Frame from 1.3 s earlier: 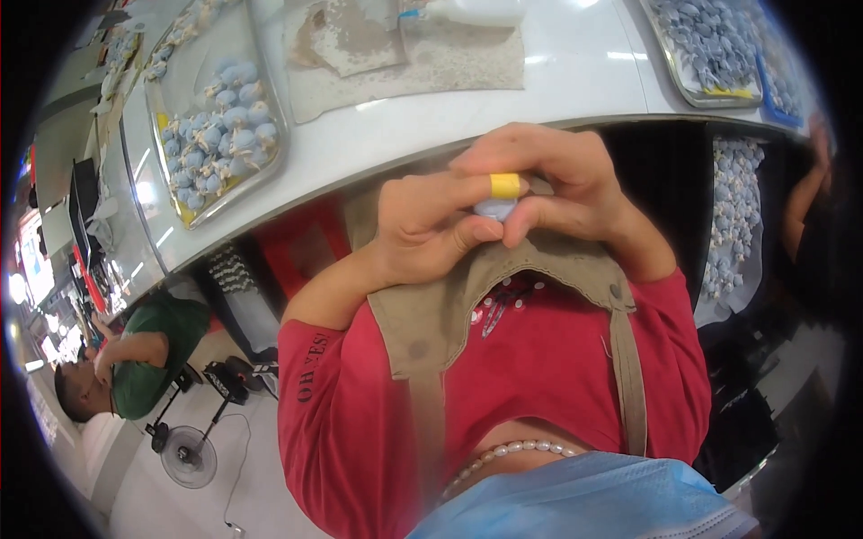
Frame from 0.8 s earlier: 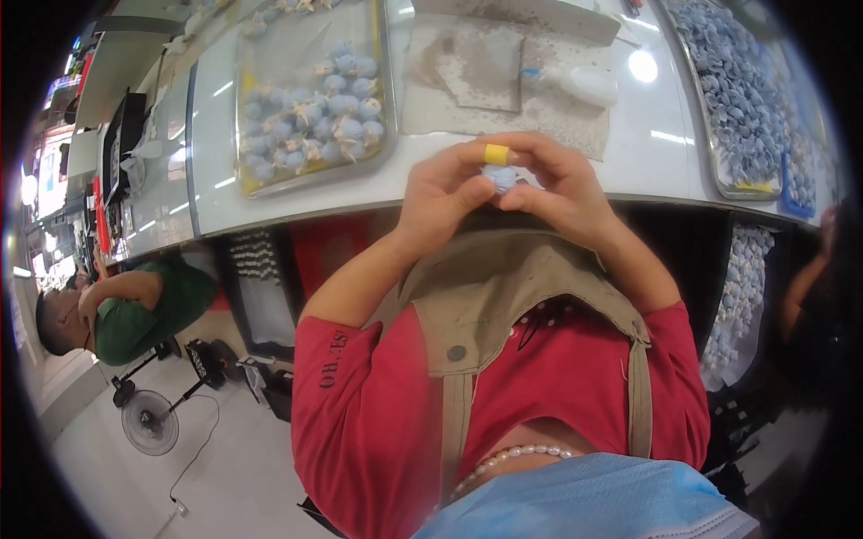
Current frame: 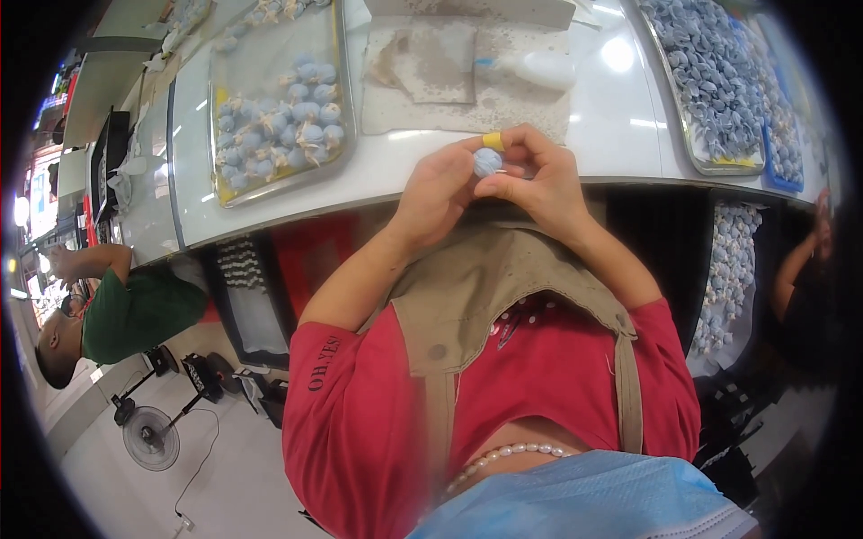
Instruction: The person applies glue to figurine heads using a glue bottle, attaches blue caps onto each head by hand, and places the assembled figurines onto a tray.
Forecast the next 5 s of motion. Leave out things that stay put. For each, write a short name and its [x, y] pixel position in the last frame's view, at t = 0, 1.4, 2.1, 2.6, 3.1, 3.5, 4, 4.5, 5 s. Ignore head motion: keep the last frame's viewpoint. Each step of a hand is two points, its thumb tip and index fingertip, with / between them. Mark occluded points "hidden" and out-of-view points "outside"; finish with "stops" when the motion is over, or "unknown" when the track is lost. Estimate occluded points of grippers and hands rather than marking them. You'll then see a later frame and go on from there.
white glue bottle with blue nozzle: [538, 69] [538, 69] [538, 69] [538, 69] [538, 69] [549, 90] [605, 213] [588, 207] [595, 201]
small blue-capped figurine: [487, 163] [499, 161] [508, 164] hidden hidden hidden hidden hidden hidden
small blue and cream figurine: hidden hidden hidden hidden hidden [477, 163] [502, 186] [494, 186] [493, 181]
left hand: [468, 153]/[500, 141] [476, 140]/[516, 151] [479, 139]/[515, 152] [263, 64]/[255, 69] [283, 4]/outside [483, 172]/[488, 144] [510, 202]/[506, 166] [502, 202]/[495, 165] [498, 193]/[493, 162]
right hand: [486, 184]/[493, 147] [496, 177]/[501, 134] [498, 189]/[507, 140] [515, 151]/[516, 123] [558, 50]/[562, 33] [546, 101]/[562, 84] [591, 216]/[615, 201] [569, 208]/[598, 193] [578, 201]/[603, 187]

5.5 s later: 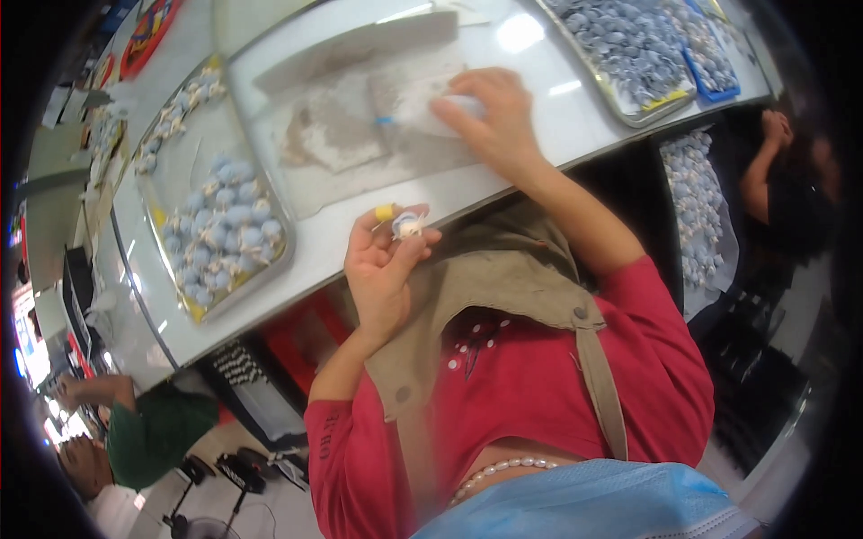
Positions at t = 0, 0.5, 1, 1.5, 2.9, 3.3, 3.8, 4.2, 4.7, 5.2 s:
white glue bottle with blue nozzle: [442, 116] [441, 103] [441, 103] [441, 103] [441, 103] [441, 103] [441, 103] [446, 103] [547, 180] [527, 212]
small blue and cream figurine: [409, 226] [463, 219] [471, 210] [437, 220] [472, 248] [338, 206] hidden hidden hidden hidden
small blue cap: hidden hidden [491, 191] [443, 220] [473, 249] [339, 205] hidden hidden hidden hidden
small blue and cream figurine: hidden hidden hidden hidden hidden hidden hidden [249, 131] [436, 220] [433, 228]
left hand: [416, 237]/[395, 207] [471, 232]/[452, 198] [462, 214]/[459, 187] [441, 230]/[435, 193] [477, 260]/[478, 226] [347, 218]/[334, 186] [209, 95]/[199, 82] [259, 118]/[265, 104] [442, 231]/[431, 197] [440, 240]/[428, 205]
right hand: [442, 110]/[461, 95] [625, 76]/[626, 65] [504, 210]/[495, 175] [463, 227]/[453, 206] [479, 261]/[452, 224] [413, 253]/[371, 192] [468, 100]/[460, 74] [453, 109]/[459, 83] [544, 173]/[549, 154] [504, 223]/[531, 195]

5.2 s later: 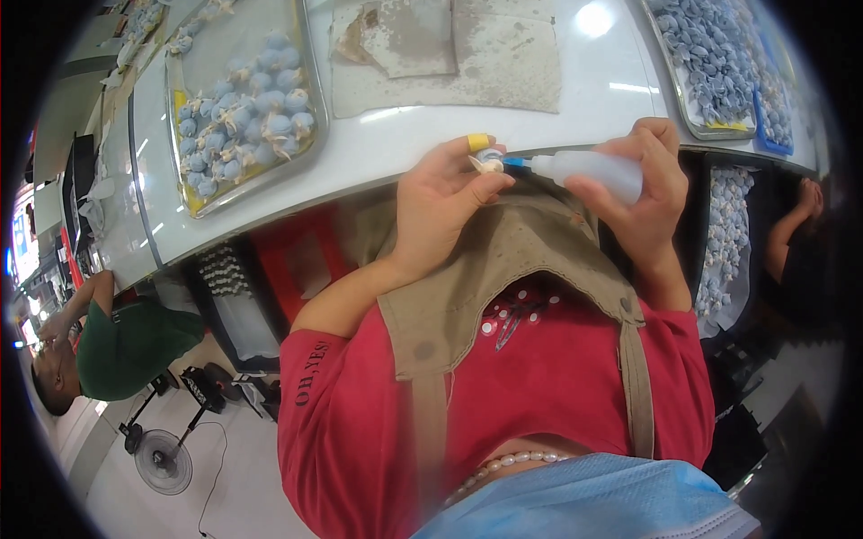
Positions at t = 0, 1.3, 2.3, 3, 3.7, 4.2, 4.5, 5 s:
white glue bottle with blue nozzle: [595, 175] [522, 42] stops
small blue and cream figurine: [489, 163] [485, 158] [505, 159] [484, 157] [507, 166] [533, 189] [537, 195] [535, 197]
small blue cap: hidden hidden [565, 158] [489, 162] [508, 167] [533, 191] [537, 197] [534, 200]
left hand: [496, 177]/[489, 139] [470, 149]/[483, 142] [512, 176]/[502, 134] [469, 155]/[484, 137] [500, 165]/[514, 147] [528, 205]/[536, 163] [534, 208]/[542, 172] [526, 208]/[539, 180]
right hand: [572, 177]/[608, 157] [681, 73]/[683, 66] [548, 178]/[558, 136] [496, 177]/[500, 135] [518, 186]/[533, 170] [538, 226]/[531, 136] [540, 222]/[535, 153] [537, 228]/[527, 160]

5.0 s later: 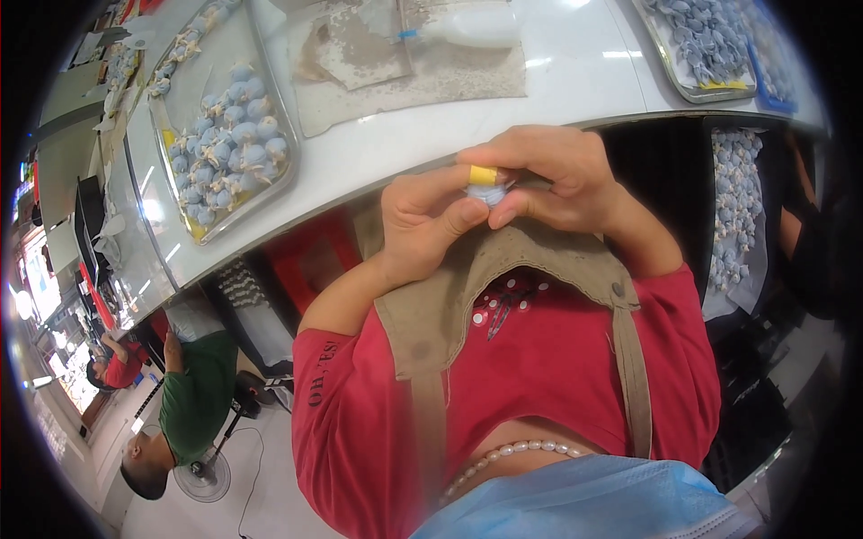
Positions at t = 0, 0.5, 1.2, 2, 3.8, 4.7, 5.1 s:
white glue bottle with blue nozzle: [473, 27] [473, 27] [473, 27] [579, 144] [471, 31] stops
small blue and cream figurine: [487, 193] [329, 140] hidden hidden hidden hidden hidden
small blue cap: [487, 195] [330, 141] hidden hidden hidden hidden hidden
small blue and cream figurine: hidden hidden hidden [450, 153] [477, 164] [473, 157] [452, 151]
small blue cap: hidden hidden hidden hidden hidden [490, 151] [459, 151]
left hand: [478, 205]/[494, 172] [323, 147]/[326, 112] [187, 43]/[167, 39] [459, 171]/[451, 130] [457, 159]/[481, 141] [443, 149]/[475, 138] [454, 164]/[453, 123]
right hand: [494, 225]/[469, 156] [424, 187]/[392, 97] outside [570, 147]/[593, 123] [669, 14]/[675, 10] [490, 172]/[492, 143] [479, 169]/[478, 142]

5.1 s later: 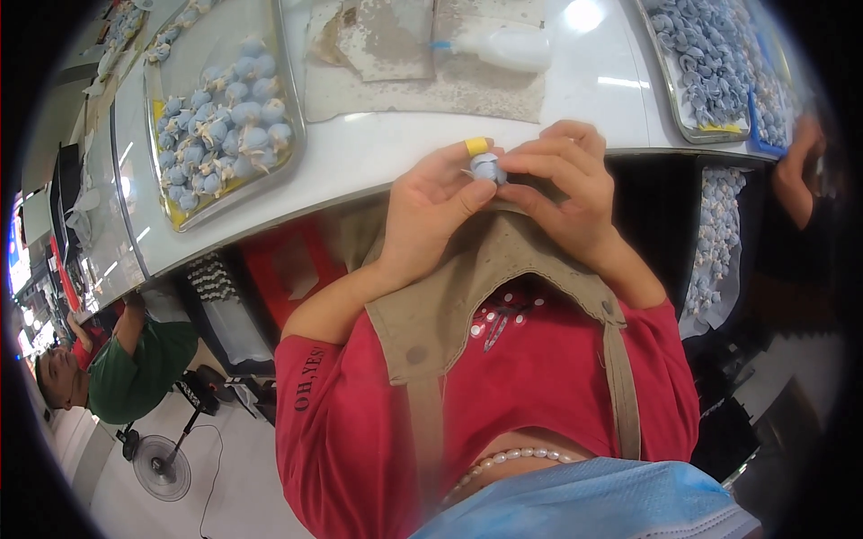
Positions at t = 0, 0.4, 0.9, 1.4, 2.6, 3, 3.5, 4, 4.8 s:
white glue bottle with blue nozzle: [507, 49] [507, 49] [507, 49] [507, 49] [516, 61] [608, 144] [599, 195] [594, 183] [529, 58]
small blue and cream figurine: [484, 168] [500, 178] [543, 210] [537, 224] hidden hidden hidden hidden hidden
small blue cap: [491, 170] [499, 179] [542, 213] [537, 226] hidden hidden hidden hidden hidden
left hand: [486, 182]/[485, 140] [504, 192]/[505, 162] [540, 228]/[547, 185] [539, 241]/[548, 205] [286, 1]/outside [497, 176]/[492, 134] [496, 196]/[483, 154] [491, 191]/[482, 149] [487, 183]/[481, 143]
right hand: [506, 190]/[515, 164] [532, 188]/[532, 178] [545, 245]/[535, 176] [543, 251]/[531, 188] [530, 72]/[540, 42] [622, 140]/[625, 125] [570, 206]/[615, 181] [570, 187]/[611, 167] [627, 68]/[636, 65]

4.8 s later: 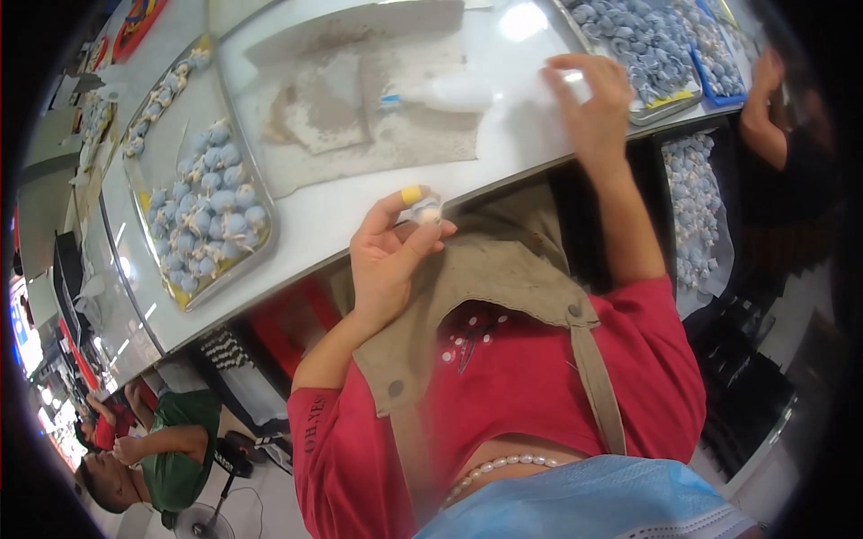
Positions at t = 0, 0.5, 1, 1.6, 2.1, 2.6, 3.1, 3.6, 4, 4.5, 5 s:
white glue bottle with blue nozzle: [453, 94] [453, 94] [453, 94] [453, 94] [453, 94] [453, 94] [453, 94] [453, 94] [453, 94] [453, 94] [507, 123]
small blue and cream figurine: [427, 212] [471, 207] [467, 217] [444, 221] [473, 221] [468, 238] [498, 248] [471, 255] hidden hidden hidden
small blue cap: hidden hidden [606, 64] [472, 201] [478, 223] [470, 239] [498, 250] [472, 258] hidden hidden hidden
small blue and cream figurine: hidden hidden hidden hidden hidden hidden hidden hidden hidden [165, 70] [403, 184]
left hand: [431, 224]/[422, 187] [456, 210]/[469, 194] [461, 220]/[467, 201] [448, 231]/[451, 206] [477, 235]/[471, 197] [474, 249]/[473, 214] [499, 264]/[500, 226] [474, 274]/[476, 235] [174, 140]/[157, 151] [176, 71]/[170, 61] [404, 195]/[402, 159]
right hand: [548, 73]/[557, 66] [613, 39]/[613, 35] [620, 69]/[610, 45] [478, 223]/[468, 188] [493, 230]/[497, 214] [490, 243]/[494, 213] [502, 263]/[482, 217] [478, 274]/[446, 228] [460, 183]/[443, 149] [446, 90]/[447, 52] [485, 137]/[501, 115]

